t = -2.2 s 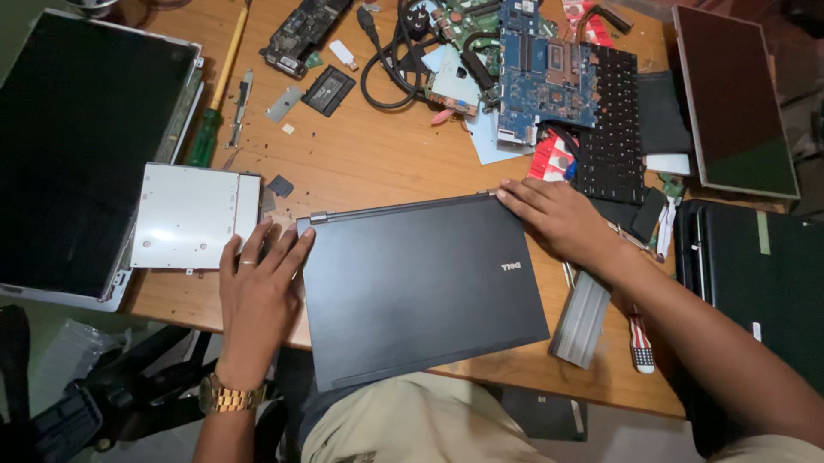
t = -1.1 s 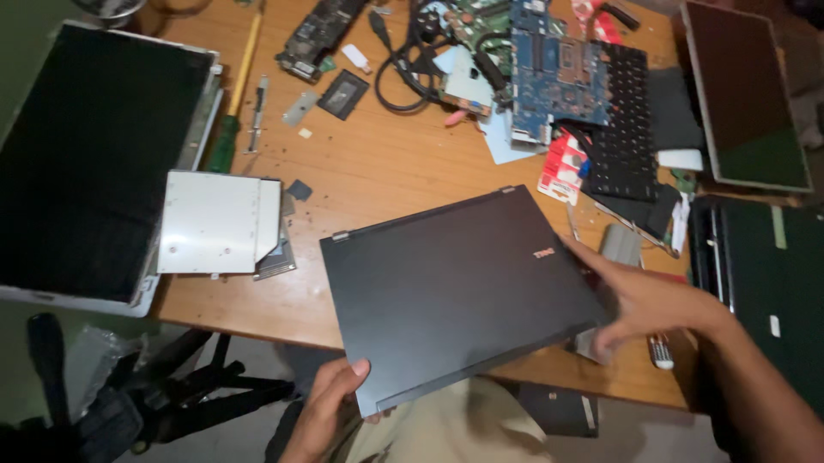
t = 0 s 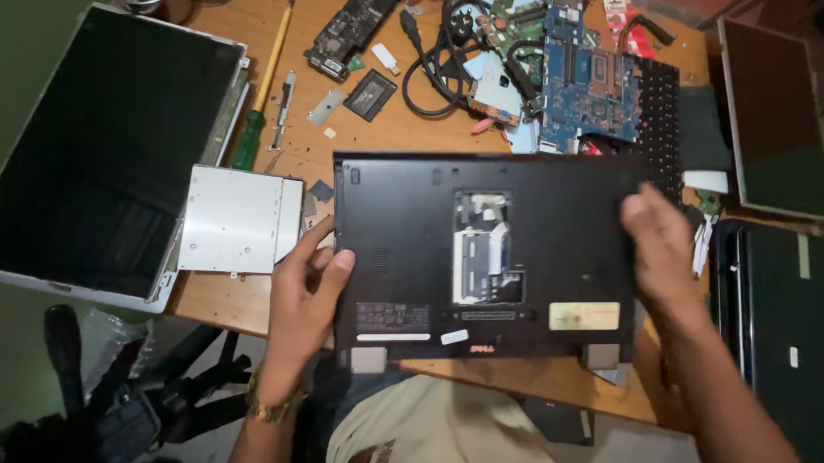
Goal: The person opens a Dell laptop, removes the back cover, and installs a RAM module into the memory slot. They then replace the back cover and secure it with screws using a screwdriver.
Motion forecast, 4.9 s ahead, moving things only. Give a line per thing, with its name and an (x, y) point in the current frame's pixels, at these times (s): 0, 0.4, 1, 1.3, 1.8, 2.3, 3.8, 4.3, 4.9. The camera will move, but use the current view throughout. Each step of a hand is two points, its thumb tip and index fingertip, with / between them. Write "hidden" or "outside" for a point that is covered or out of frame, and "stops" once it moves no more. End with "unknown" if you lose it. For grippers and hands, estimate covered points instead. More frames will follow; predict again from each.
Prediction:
black Dell laptop: (487, 260) (457, 266) (453, 273) (454, 271) (455, 269) (458, 267) (453, 274) (449, 275) (446, 277)
left hand: (347, 258)/(342, 225) (348, 256)/(342, 231) (347, 257)/(342, 239) (349, 257)/(341, 241) (352, 258)/(344, 248) (353, 256)/(348, 247) (321, 262)/(301, 228) (331, 267)/(313, 230) (335, 267)/(326, 235)
right hand: (633, 201)/(633, 182) (566, 221)/(553, 214) (549, 236)/(558, 209) (549, 244)/(563, 209) (554, 244)/(564, 206) (560, 252)/(565, 214) (571, 257)/(575, 221) (556, 254)/(559, 214) (551, 258)/(555, 217)

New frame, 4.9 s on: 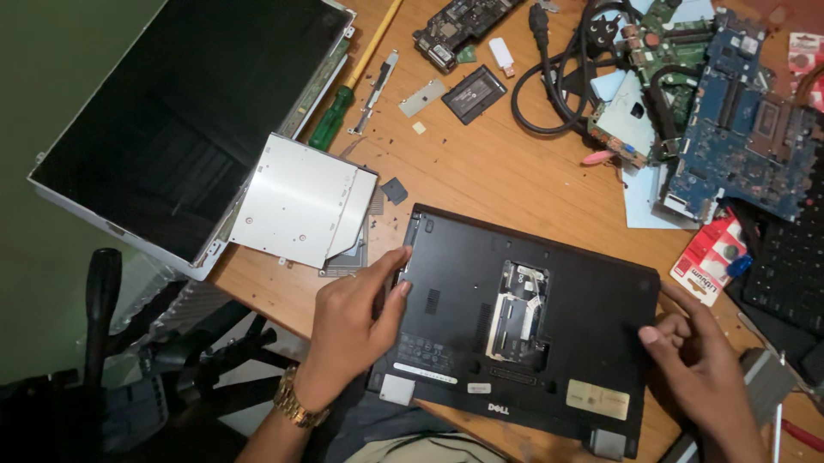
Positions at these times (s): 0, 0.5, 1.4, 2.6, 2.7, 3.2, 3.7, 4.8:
black Dell laptop: (518, 324) (514, 322) (513, 326) (524, 307) (522, 304) (511, 302) (513, 308) (520, 307)
silver optical drive: (304, 201) (304, 201) (315, 211) (720, 354) (712, 335) (687, 319) (665, 314) hidden
left hand: (404, 284)/(404, 248) (387, 265)/(374, 235) (334, 267)/(247, 221) (492, 390)/(475, 286) (485, 389)/(472, 290) (464, 374)/(457, 294) (467, 374)/(460, 295) (478, 384)/(458, 301)
right hand: (645, 334)/(663, 287) (641, 336)/(656, 289) (639, 335)/(654, 292) (799, 355)/(823, 325) (788, 337)/(804, 305) (749, 306)/(759, 271) (728, 299)/(761, 271) (628, 296)/(661, 247)

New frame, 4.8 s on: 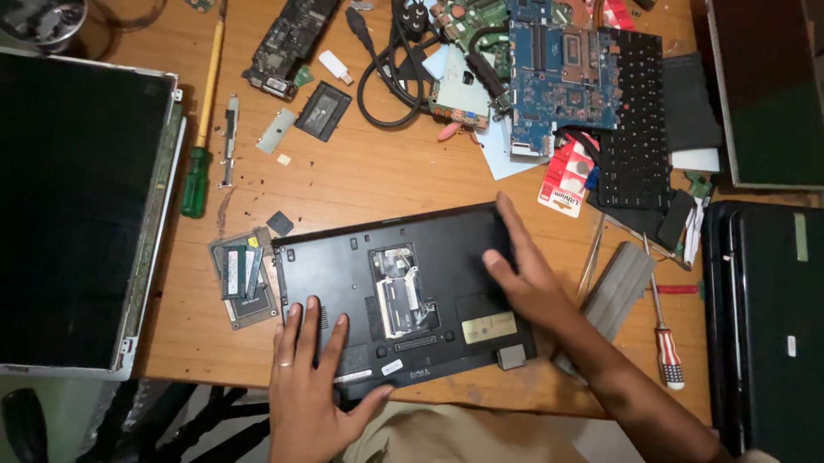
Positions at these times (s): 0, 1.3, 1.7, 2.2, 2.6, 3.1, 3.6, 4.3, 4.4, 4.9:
black Dell laptop: (402, 300) (408, 306) (428, 305) (418, 310) stops
green RAM module with white label: (233, 273) (233, 273) (233, 273) (206, 294) (260, 311) (363, 324) (316, 378) (313, 370) (315, 358) (322, 307)
left hand: (384, 383)/(337, 318) (350, 357)/(293, 321) (353, 374)/(322, 335) (232, 312)/(200, 305) (278, 326)/(249, 318) (343, 348)/(339, 328) (210, 365)/(238, 274) (203, 373)/(252, 269) (202, 375)/(260, 266) (181, 360)/(246, 268)
right hand: (489, 254)/(502, 202) (507, 292)/(543, 237) (491, 307)/(537, 250) (488, 320)/(515, 265) (486, 325)/(500, 285) (376, 324)/(374, 336) (327, 397)/(335, 374) (320, 382)/(336, 373) (312, 385)/(333, 376) (331, 298)/(348, 317)

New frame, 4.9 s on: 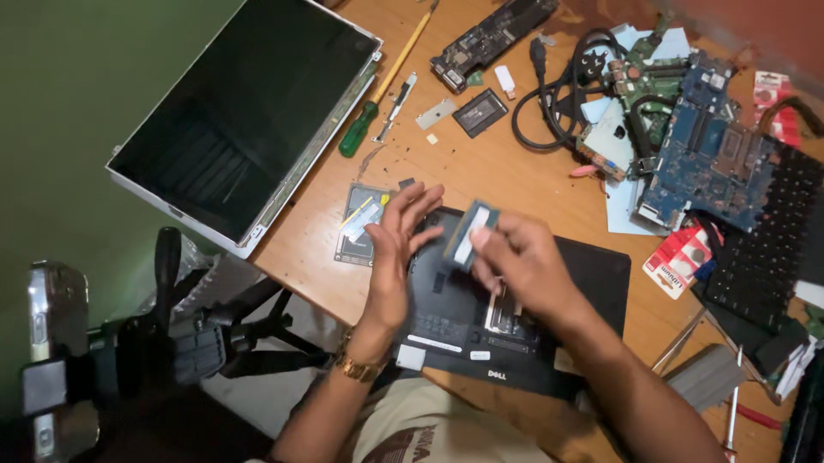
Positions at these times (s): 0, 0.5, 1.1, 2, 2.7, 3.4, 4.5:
black Dell laptop: (515, 298) (515, 298) (515, 298) (515, 298) (520, 283) (523, 276) (525, 273)
green RAM module with white label: (470, 235) (435, 245) (440, 290) (538, 187) (531, 215) (561, 258) (551, 279)
left hand: (367, 220)/(419, 178) (363, 233)/(413, 187) (318, 234)/(433, 169) (347, 262)/(405, 200) (468, 346)/(449, 311) (491, 325)/(486, 298) (501, 333)/(506, 287)
right hand: (478, 231)/(480, 256) (436, 257)/(448, 259) (449, 290)/(476, 306) (549, 200)/(547, 186) (539, 227)/(537, 249) (575, 284)/(564, 258) (558, 296)/(565, 254)

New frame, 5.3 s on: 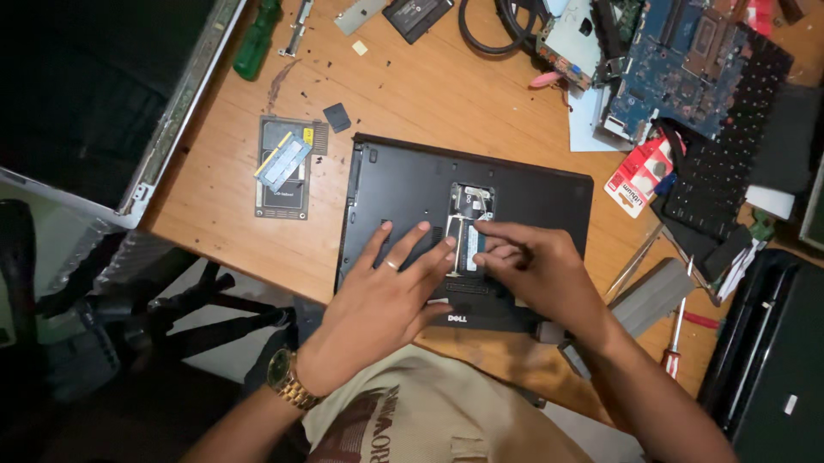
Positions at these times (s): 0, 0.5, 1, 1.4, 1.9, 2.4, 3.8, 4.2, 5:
black Dell laptop: (466, 237) (461, 236) (461, 236) (462, 237) (463, 239) (471, 264) (472, 226) stops
blue-green RAM module with white label: (282, 161) (282, 161) (282, 161) (282, 161) (282, 161) (282, 171) (486, 218) (481, 241) (466, 236)
left hand: (447, 313)/(448, 260) (448, 312)/(448, 257) (446, 312)/(445, 261) (444, 317)/(444, 270) (449, 318)/(447, 266) (451, 321)/(450, 267) (488, 326)/(481, 267) (491, 324)/(488, 306) (480, 320)/(475, 305)
right hand: (482, 261)/(478, 227) (483, 256)/(478, 218) (483, 258)/(481, 218) (477, 250)/(482, 215) (474, 244)/(475, 186) (302, 184)/(277, 157) (510, 249)/(504, 201) (499, 257)/(491, 222) (482, 265)/(474, 224)

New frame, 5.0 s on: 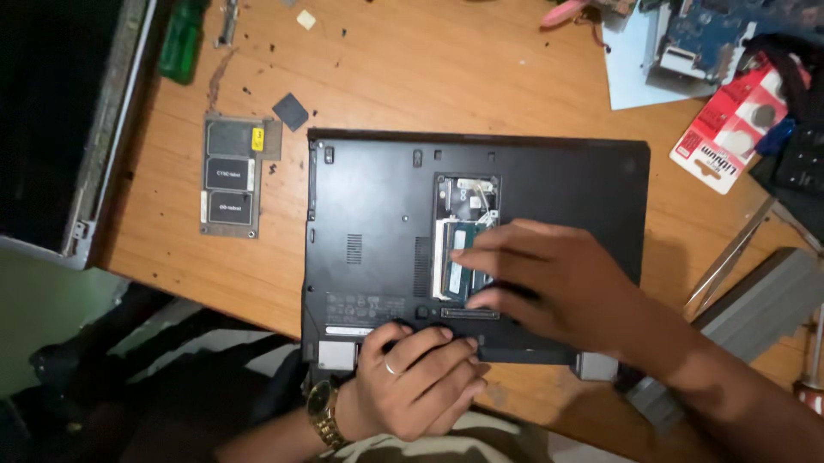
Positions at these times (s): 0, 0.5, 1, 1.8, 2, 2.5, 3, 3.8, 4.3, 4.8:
left hand: (477, 377)/(469, 359) (474, 382)/(470, 366) (475, 385)/(468, 369) (482, 380)/(468, 365) (482, 379)/(472, 366) (482, 371)/(479, 329) (477, 372)/(491, 345) (485, 373)/(477, 322) (487, 375)/(477, 319) (489, 372)/(479, 315)
right hand: (473, 308)/(457, 257) (482, 307)/(464, 258) (476, 301)/(460, 258) (472, 289)/(455, 259) (474, 285)/(464, 230) (472, 287)/(457, 230) (476, 274)/(474, 230) (483, 285)/(469, 232) (478, 292)/(464, 231) (495, 264)/(474, 232)

